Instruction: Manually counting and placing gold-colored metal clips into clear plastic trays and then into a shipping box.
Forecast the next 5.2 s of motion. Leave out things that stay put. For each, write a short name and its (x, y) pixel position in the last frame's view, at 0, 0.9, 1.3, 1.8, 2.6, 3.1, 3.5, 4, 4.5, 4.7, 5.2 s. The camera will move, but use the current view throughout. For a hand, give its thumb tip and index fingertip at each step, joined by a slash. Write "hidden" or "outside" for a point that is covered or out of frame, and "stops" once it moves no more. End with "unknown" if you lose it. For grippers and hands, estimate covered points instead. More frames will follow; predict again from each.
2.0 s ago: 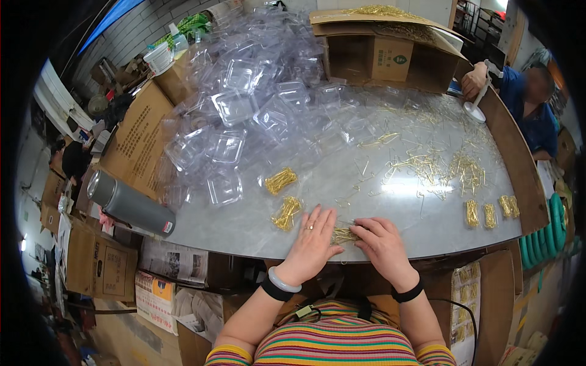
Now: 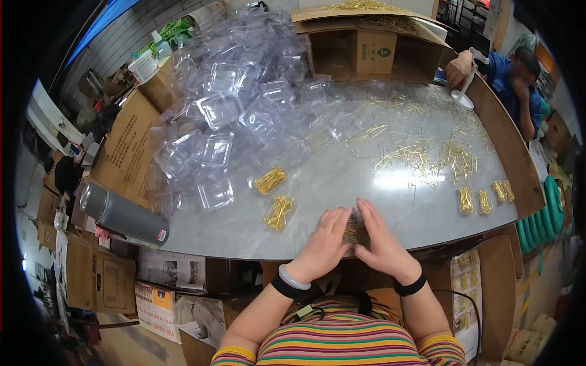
small bunch of gold clips: (352, 230) (350, 230) (348, 231) (355, 232) (344, 233) (344, 235) (345, 233) (345, 235) (339, 239) stops
left hand: (349, 243)/(351, 211) (336, 246)/(341, 213) (337, 245)/(338, 215) (343, 244)/(349, 221) (337, 246)/(337, 204) (336, 243)/(343, 211) (332, 243)/(338, 209) (333, 244)/(338, 209) (333, 244)/(327, 202) (333, 243)/(335, 205) (342, 248)/(338, 205)
right hand: (358, 244)/(360, 202) (364, 242)/(361, 212) (367, 240)/(363, 213) (365, 239)/(364, 209) (353, 245)/(346, 219) (352, 243)/(349, 220) (344, 241)/(361, 201) (347, 245)/(353, 213) (341, 244)/(339, 226) (350, 244)/(348, 231) (354, 246)/(346, 226)

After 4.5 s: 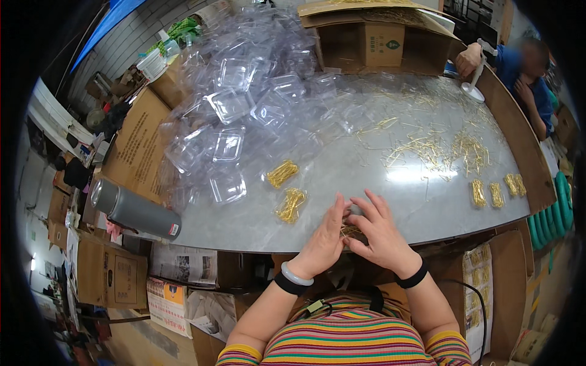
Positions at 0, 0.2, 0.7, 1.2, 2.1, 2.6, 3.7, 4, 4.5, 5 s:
small bunch of gold clips: (352, 231) (353, 228) (351, 228) (352, 227) (367, 222) hidden (358, 227) (353, 225) (339, 276) hidden
clear plastic tray of gold clips: (291, 205) (291, 205) (291, 205) (291, 205) (291, 205) (291, 205) (317, 265) (344, 266) (338, 279) (344, 229)
left hand: (345, 237)/(339, 194) (346, 236)/(348, 197) (354, 240)/(351, 197) (346, 238)/(347, 218) (350, 237)/(360, 213) (354, 235)/(356, 206) (293, 266)/(295, 273) (324, 262)/(329, 267) (324, 269)/(328, 275) (343, 236)/(332, 209)
right hand: (354, 237)/(352, 218) (363, 237)/(361, 224) (367, 239)/(358, 219) (363, 241)/(358, 220) (365, 238)/(369, 200) (369, 240)/(364, 220) (374, 236)/(369, 221) (373, 234)/(361, 216) (356, 282)/(345, 269) (357, 235)/(353, 220)

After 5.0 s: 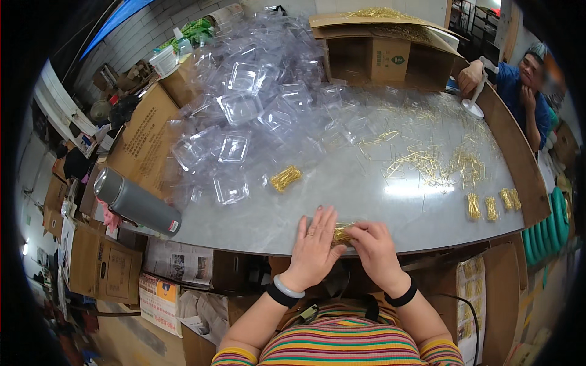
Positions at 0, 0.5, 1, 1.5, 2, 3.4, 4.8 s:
clear plastic tray of gold clips: (342, 234) (351, 232) (351, 230) (350, 232) (347, 237) (359, 235) (359, 235)
left hand: (341, 242)/(332, 215) (345, 247)/(338, 218) (347, 248)/(346, 221) (346, 249)/(343, 218) (347, 249)/(344, 217) (360, 254)/(353, 222) (352, 249)/(353, 221)
right hand: (355, 242)/(351, 227) (356, 248)/(363, 222) (368, 238)/(369, 225) (353, 247)/(366, 217) (353, 244)/(355, 219) (377, 219)/(378, 206) (374, 225)/(376, 224)

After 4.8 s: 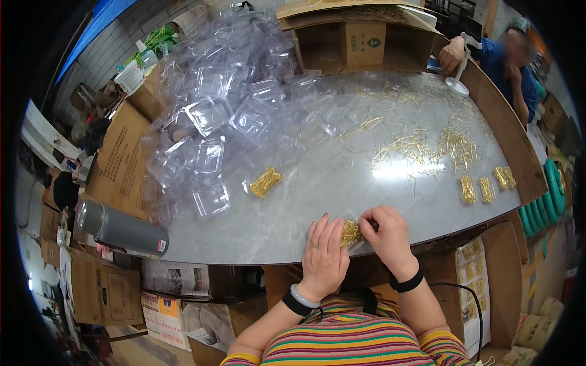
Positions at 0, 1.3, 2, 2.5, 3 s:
clear plastic tray of gold clips: (349, 234) (332, 240) (345, 232) (347, 232) (355, 225)
left hand: (344, 249)/(341, 220) (307, 270)/(305, 210) (336, 253)/(319, 220) (345, 249)/(334, 221) (351, 249)/(345, 215)
right hand: (364, 221)/(366, 220) (324, 246)/(336, 218) (338, 239)/(346, 212) (344, 248)/(348, 211) (355, 252)/(366, 205)

